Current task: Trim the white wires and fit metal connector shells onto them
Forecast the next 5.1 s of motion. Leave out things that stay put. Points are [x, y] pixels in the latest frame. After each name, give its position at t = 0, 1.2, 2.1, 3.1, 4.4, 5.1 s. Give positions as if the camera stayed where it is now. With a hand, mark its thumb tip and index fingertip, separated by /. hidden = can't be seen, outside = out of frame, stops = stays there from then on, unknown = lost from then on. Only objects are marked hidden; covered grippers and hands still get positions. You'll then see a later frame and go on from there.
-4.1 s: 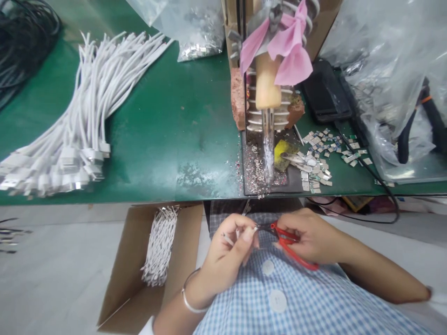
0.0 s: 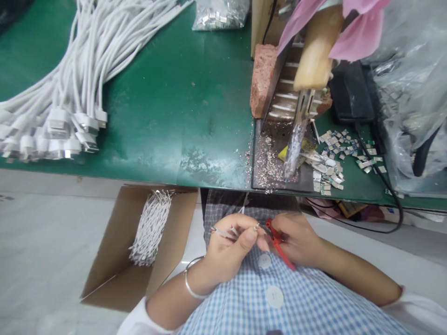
left hand: [257, 233]/[263, 237] [252, 223]/[258, 232] [254, 225]/[255, 236] stops
right hand: [265, 235]/[280, 244] [264, 233]/[278, 236] [264, 232]/[282, 243] [261, 237]/[275, 236] [263, 229]/[275, 241] [264, 240]/[277, 237]

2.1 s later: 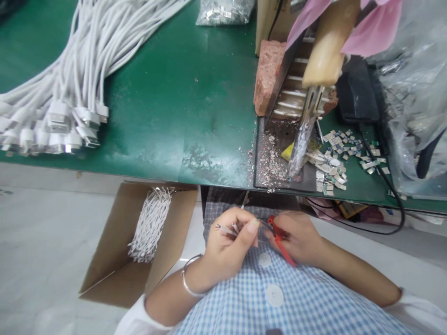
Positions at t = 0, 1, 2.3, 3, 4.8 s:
left hand: [256, 223]/[256, 235] [254, 224]/[261, 233] [258, 227]/[269, 237] [255, 226]/[263, 236] [250, 224]/[258, 226]
right hand: [265, 231]/[283, 242] [262, 236]/[276, 235] [264, 228]/[276, 240] [265, 239]/[278, 237] [250, 243]/[265, 241]

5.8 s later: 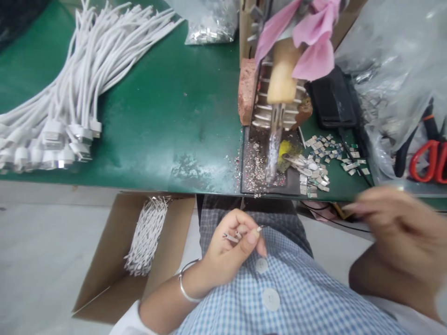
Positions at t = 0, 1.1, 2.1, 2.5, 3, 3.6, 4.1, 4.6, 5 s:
small bunch of white wires: [237, 237] [246, 242] [220, 227] [222, 227] [222, 224] [230, 229] [232, 234] [227, 220] [227, 203]
small metal connector: hidden hidden hidden [346, 161] [342, 165] [278, 231] [268, 229] [268, 215] [270, 195]
thin solder wire: hidden hidden hidden hidden hidden hidden hidden [278, 224] [273, 206]
left hand: [257, 235]/[257, 235] [264, 241]/[261, 245] [248, 221]/[244, 221] [250, 223]/[242, 229] [250, 216]/[244, 224] [263, 226]/[262, 236] [261, 234]/[259, 242] [257, 216]/[254, 226] [262, 201]/[258, 208]
right hand: [349, 227]/[331, 223] [278, 231]/[284, 242] [308, 220]/[307, 230] [351, 163]/[349, 165] [343, 165]/[346, 170] [289, 233]/[284, 242] [276, 231]/[271, 232] [290, 231]/[284, 233] [285, 219]/[281, 226]

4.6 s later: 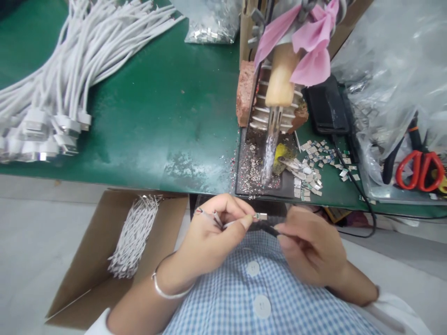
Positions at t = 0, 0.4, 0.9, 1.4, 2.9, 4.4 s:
small bunch of white wires: [220, 221] [221, 204] [220, 195] [217, 194] [220, 198] [227, 205]
small metal connector: [261, 217] [265, 198] [267, 189] [269, 189] [267, 191] [268, 193]
thin solder wire: [272, 226] [267, 209] [270, 199] [269, 200] [266, 199] [265, 200]
left hand: [250, 218]/[247, 228] [256, 203]/[252, 210] [257, 194]/[251, 200] [258, 192]/[252, 199] [257, 194]/[254, 203] [257, 200]/[255, 211]
right hand: [283, 234]/[277, 236] [278, 221]/[274, 229] [278, 212]/[276, 219] [278, 212]/[275, 219] [276, 209]/[270, 216] [273, 207]/[269, 214]

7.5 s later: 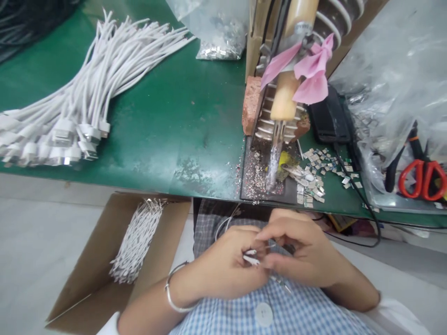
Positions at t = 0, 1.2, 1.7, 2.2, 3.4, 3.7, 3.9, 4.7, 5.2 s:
small bunch of white wires: [251, 260] [237, 249] [202, 237] [195, 234] [192, 237] [191, 237] [191, 237] [197, 230] [201, 226]
small metal connector: [287, 288] [270, 284] [225, 278] [214, 273] [213, 274] [213, 276] [214, 274] hidden hidden
yellow sponge on metal clip: [285, 165] [285, 165] [299, 164] [287, 195] [288, 187] [282, 185] [283, 185] [281, 159] [281, 159]
left hand: [265, 264]/[260, 272] [257, 242]/[261, 246] [227, 224]/[223, 231] [224, 219]/[216, 225] [221, 220]/[213, 224] [220, 223]/[214, 225] [219, 220]/[215, 223] [229, 213]/[220, 218] [234, 212]/[224, 216]
right hand: [262, 258]/[258, 247] [285, 229]/[290, 244] [321, 181]/[324, 176] [305, 217]/[305, 210] [317, 210]/[317, 195] [314, 197]/[309, 190] [319, 199]/[311, 191] [339, 172]/[333, 162] [345, 168]/[342, 171]

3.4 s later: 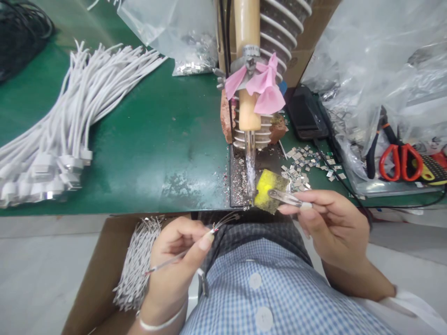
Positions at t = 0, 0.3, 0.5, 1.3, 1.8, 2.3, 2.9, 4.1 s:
small bunch of white wires: [182, 256] [181, 257] [181, 256] [186, 249] [189, 244] [227, 241] [224, 246] [222, 224]
small metal connector: [206, 291] [206, 292] [207, 290] hidden hidden [253, 281] [243, 291] [250, 252]
small metal connector: hidden hidden hidden hidden [327, 160] [271, 226] [259, 230] [257, 204]
yellow sponge on metal clip: [271, 192] [266, 190] [267, 190] [263, 165] stops
left hand: [210, 234]/[203, 239] [209, 237]/[204, 240] [209, 235]/[205, 237] [217, 226]/[209, 232] [222, 224]/[213, 230] [250, 234]/[250, 241] [248, 237]/[245, 244] [245, 211]/[241, 217]
right hand: [301, 210]/[297, 196] [297, 198]/[291, 191] [300, 199]/[293, 193] [318, 169]/[311, 161] [328, 163]/[326, 166] [279, 227]/[278, 230] [269, 231]/[262, 237] [270, 219]/[266, 224]

